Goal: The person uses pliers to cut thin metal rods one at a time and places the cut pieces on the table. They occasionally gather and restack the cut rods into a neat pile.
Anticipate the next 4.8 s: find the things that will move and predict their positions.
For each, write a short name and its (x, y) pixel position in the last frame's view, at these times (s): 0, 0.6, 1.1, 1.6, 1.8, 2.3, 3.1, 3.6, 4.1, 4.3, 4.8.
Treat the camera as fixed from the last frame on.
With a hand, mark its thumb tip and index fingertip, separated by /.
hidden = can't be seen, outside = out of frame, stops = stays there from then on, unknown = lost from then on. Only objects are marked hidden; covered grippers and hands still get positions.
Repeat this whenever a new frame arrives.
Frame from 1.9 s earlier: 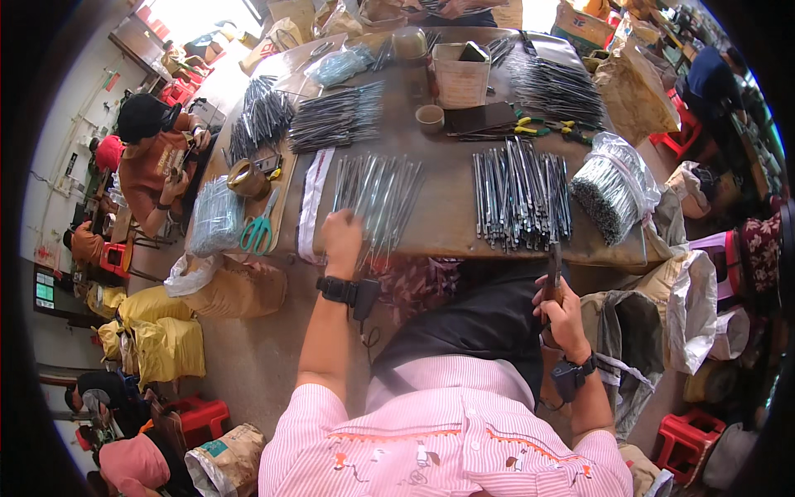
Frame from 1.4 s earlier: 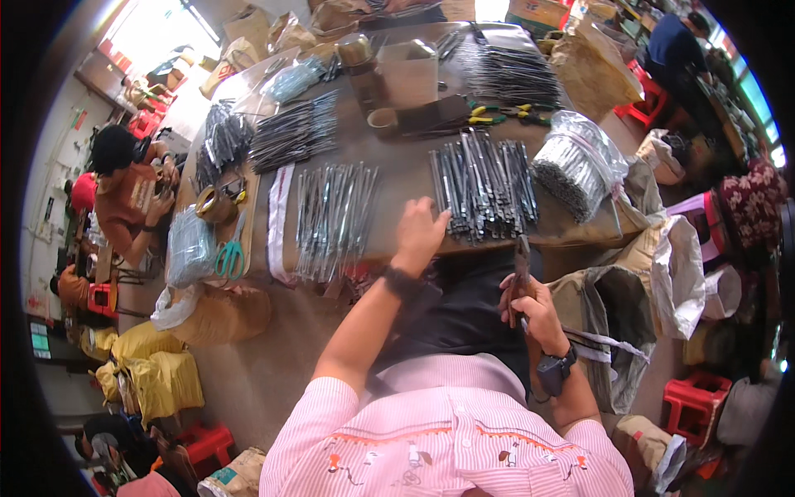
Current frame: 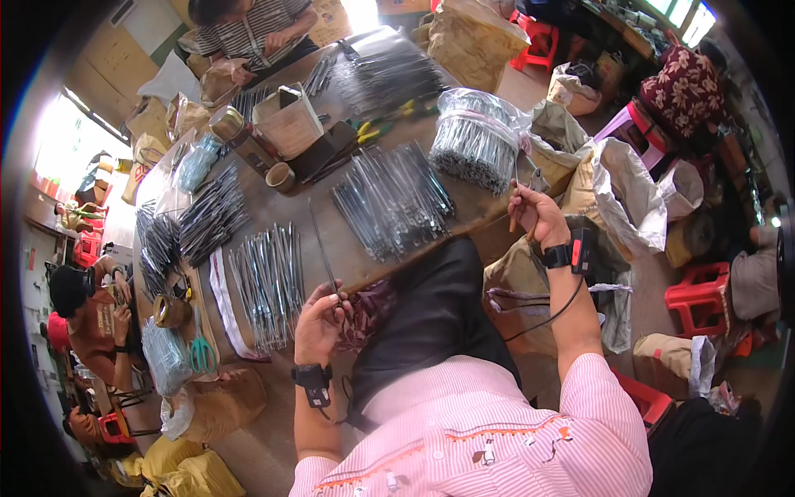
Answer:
metal pliers with brown handles: (529, 199) (533, 200) (527, 199) (521, 229) (475, 244) (437, 274) (451, 262) (463, 262) (471, 274) (458, 287) (456, 290)
flat slim metal rod: (323, 255) (324, 269) (342, 269) (360, 261) (380, 265) (369, 264) (392, 266) (428, 289) (463, 312) (468, 314) (473, 308)
thin silver metal rod: (517, 176) (520, 179) (514, 183) (510, 205) (461, 245) (445, 252) (433, 262) (420, 277) (437, 264) stops
left hand: (333, 295)/(335, 282) (331, 312)/(334, 298) (353, 310)/(356, 297) (371, 311)/(372, 297) (395, 309)/(395, 296) (404, 304)/(400, 294) (410, 304)/(416, 298) (411, 294)/(409, 289) (417, 300)/(422, 284) stops
right hand: (520, 185)/(516, 185) (526, 184)/(522, 188) (511, 196)/(512, 199) (506, 220)/(506, 219) (456, 252)/(459, 245) (408, 291)/(413, 286) (427, 265)/(424, 257) (449, 253)/(435, 262) (469, 315)/(451, 286) (468, 320)/(444, 285) (469, 302)/(460, 290)

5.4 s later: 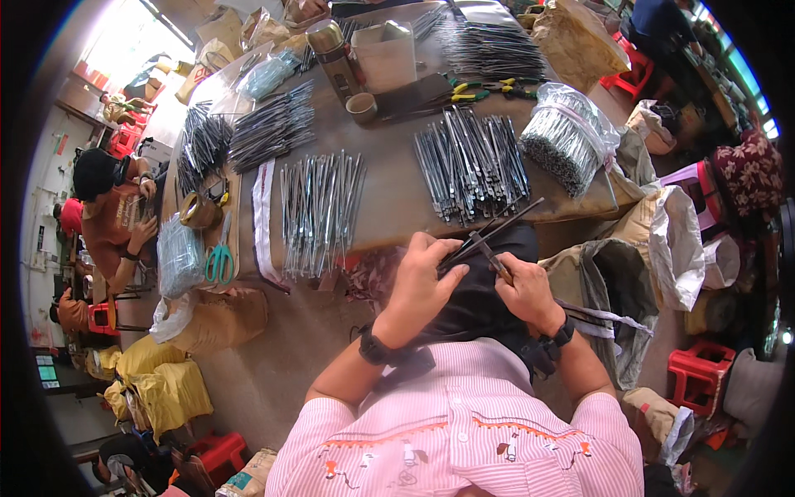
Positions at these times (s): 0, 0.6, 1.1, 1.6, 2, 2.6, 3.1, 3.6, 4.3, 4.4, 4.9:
metal pliers with brown handles: (493, 260) (495, 256) (503, 251) (502, 250) (518, 257) (590, 238) (595, 208) (602, 200) (565, 219) (551, 224) (514, 237)
flat slim metal rod: hidden hidden hidden hidden hidden (408, 181) (422, 187) (409, 187) (437, 211) (441, 215) (435, 217)
thin silver metal rod: hidden hidden hidden hidden hidden hidden hidden hidden (542, 223) (518, 232) (518, 225)
left hand: (461, 269)/(460, 242) (447, 259)/(444, 246) (329, 223)/(326, 221) (387, 207)/(373, 200) (419, 199)/(410, 196) (416, 207)/(417, 205) (423, 219)/(425, 216) (407, 236)/(409, 230) (457, 264)/(456, 251) (466, 266)/(464, 253) (458, 262)/(457, 251)
right hand: (502, 278)/(496, 265) (499, 273)/(496, 263) (505, 276)/(493, 255) (504, 279)/(486, 258) (517, 283)/(501, 264) (594, 239)/(580, 234) (576, 198)/(579, 201) (603, 183)/(599, 181) (543, 221)/(546, 213) (523, 228)/(527, 222) (482, 246)/(486, 237)

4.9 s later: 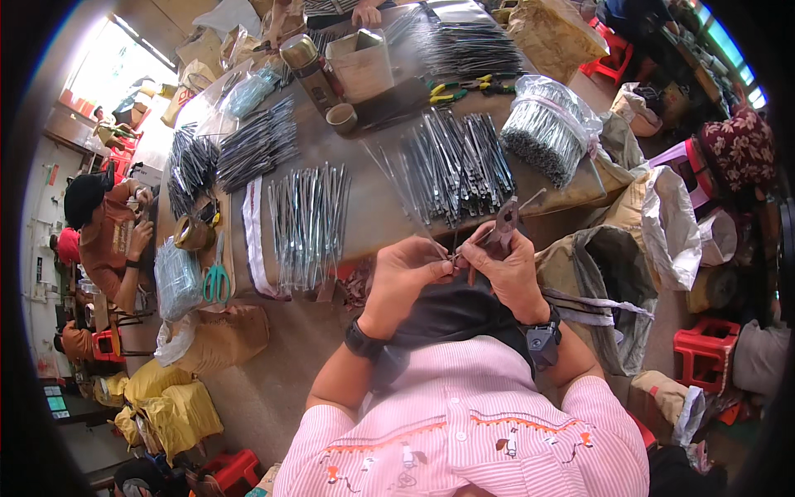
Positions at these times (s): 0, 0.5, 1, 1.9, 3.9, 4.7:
metal pliers with brown handles: (499, 234) (508, 229) (506, 233) (525, 252) (474, 241) (583, 210)
flat slim metal rod: (420, 221) (447, 234) (446, 238) (506, 286) (337, 196) hidden
thin silver metal rod: (503, 221) (481, 247) (475, 252) (492, 231) hidden hidden
left hand: (446, 263)/(444, 252) (456, 292)/(462, 275) (460, 285)/(465, 265) (463, 263)/(467, 250) (332, 243)/(327, 238) (381, 227)/(369, 215)
right hand: (468, 246)/(472, 236) (489, 235)/(487, 223) (481, 236)/(479, 227) (528, 274)/(506, 255) (480, 268)/(467, 246) (568, 213)/(566, 211)

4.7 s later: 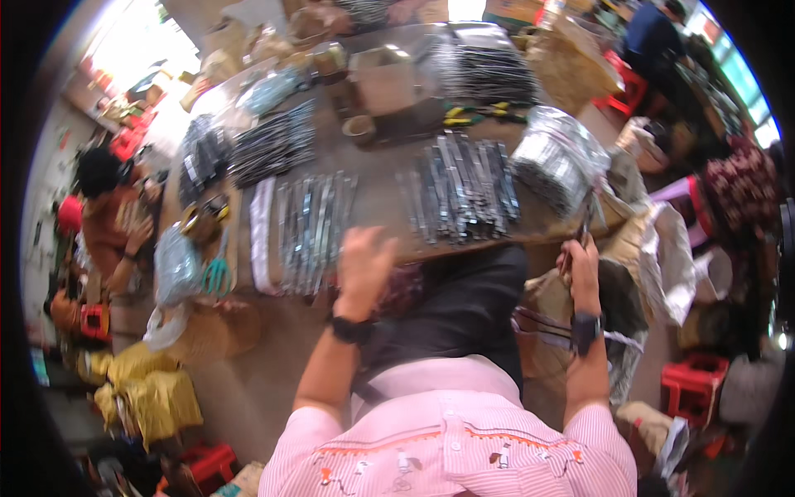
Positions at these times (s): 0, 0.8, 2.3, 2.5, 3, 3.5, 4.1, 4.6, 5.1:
bunch of thin metal rods: (313, 231) (313, 231) (329, 218) (326, 242) (331, 265) (345, 269) (346, 202) (359, 195) (367, 193)
left hand: (388, 241)/(378, 228) (189, 249)/(195, 244) (322, 258)/(315, 242) (379, 305)/(380, 296) (341, 270)/(360, 260) (336, 264)/(353, 260) (378, 229)/(335, 186) (391, 228)/(342, 181) (393, 224)/(356, 190)
right hand: (568, 244)/(566, 241) (579, 171)/(589, 152) (363, 238)/(330, 223) (353, 245)/(333, 224) (348, 283)/(344, 254) (345, 287)/(342, 259) (342, 230)/(335, 179) (344, 226)/(349, 166) (351, 219)/(352, 172)

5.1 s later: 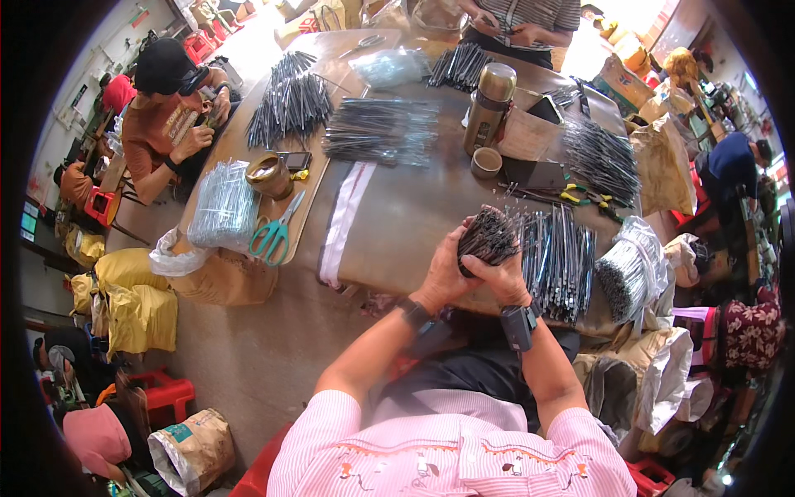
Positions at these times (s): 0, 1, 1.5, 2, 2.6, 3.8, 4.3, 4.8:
bunch of thin metal rods: (487, 241) (478, 245) (482, 237) (501, 240) (481, 263) (482, 304) (485, 306) (490, 311)
left hand: (484, 271)/(466, 225) (476, 259)/(466, 238) (481, 271)/(475, 249) (490, 299)/(487, 274) (470, 328)/(471, 317) (421, 321)/(427, 296) (415, 313)/(425, 294) (418, 310)/(430, 294)
right hand: (465, 261)/(481, 213) (469, 251)/(480, 211) (460, 255)/(468, 234) (482, 271)/(489, 243) (539, 296)/(540, 272) (561, 344)/(566, 334) (557, 334)/(560, 329) (557, 325)/(559, 319)

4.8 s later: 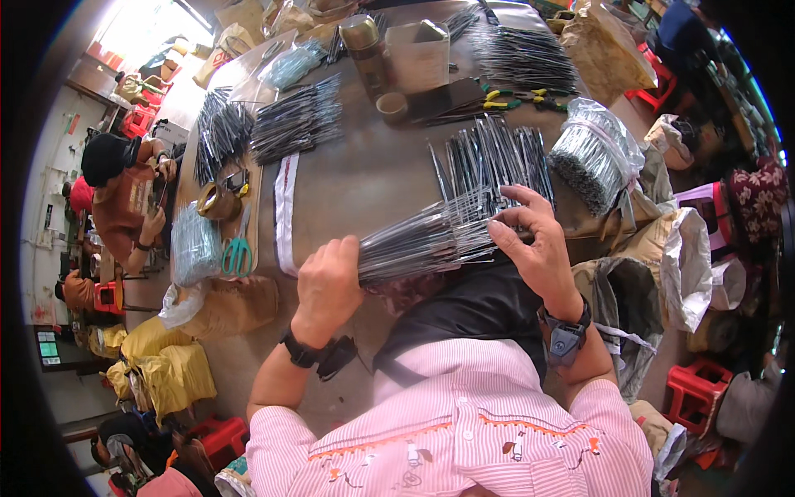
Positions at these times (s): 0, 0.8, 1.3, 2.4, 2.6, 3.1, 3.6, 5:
bunch of thin metal rods: (425, 242) (425, 226) (413, 226) (368, 221) (364, 221) (375, 232) (380, 243) (255, 160)
left hand: (353, 265)/(354, 246) (363, 243)/(365, 232) (357, 256)/(350, 239) (327, 275)/(322, 252) (326, 277)/(322, 253) (329, 289)/(324, 264) (336, 295)/(333, 267) (243, 204)/(233, 191)
right hand: (493, 232)/(498, 225) (489, 201)/(494, 205) (512, 183)/(511, 185) (446, 224)/(447, 216) (447, 214)/(447, 206) (498, 166)/(462, 125) (478, 168)/(427, 136) (398, 218)/(405, 181)

